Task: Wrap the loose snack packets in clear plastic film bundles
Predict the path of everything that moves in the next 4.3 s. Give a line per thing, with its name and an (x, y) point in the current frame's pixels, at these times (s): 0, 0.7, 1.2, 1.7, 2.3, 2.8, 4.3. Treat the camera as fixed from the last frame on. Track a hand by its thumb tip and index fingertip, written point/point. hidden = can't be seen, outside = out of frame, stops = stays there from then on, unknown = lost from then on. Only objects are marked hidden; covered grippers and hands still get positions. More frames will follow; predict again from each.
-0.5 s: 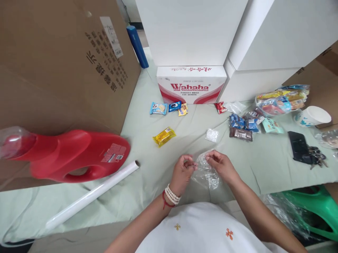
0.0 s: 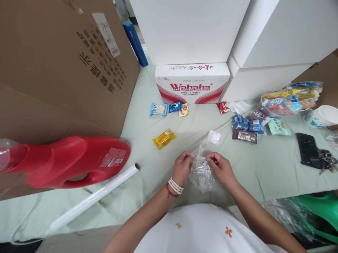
clear plastic film sheet: (201, 171) (197, 170) (195, 172) (188, 170) (186, 170) (182, 167) (181, 151)
left hand: (194, 154)/(192, 158) (187, 157)/(188, 155) (178, 149)/(184, 158) (169, 151)/(180, 152) (166, 153)/(178, 151) (158, 151)/(168, 149) (170, 160)/(164, 151)
right hand: (207, 158)/(207, 161) (203, 146)/(204, 148) (201, 150)/(202, 152) (199, 151)/(201, 151) (189, 139)/(191, 141) (193, 141)/(194, 141) (192, 143)/(193, 137)

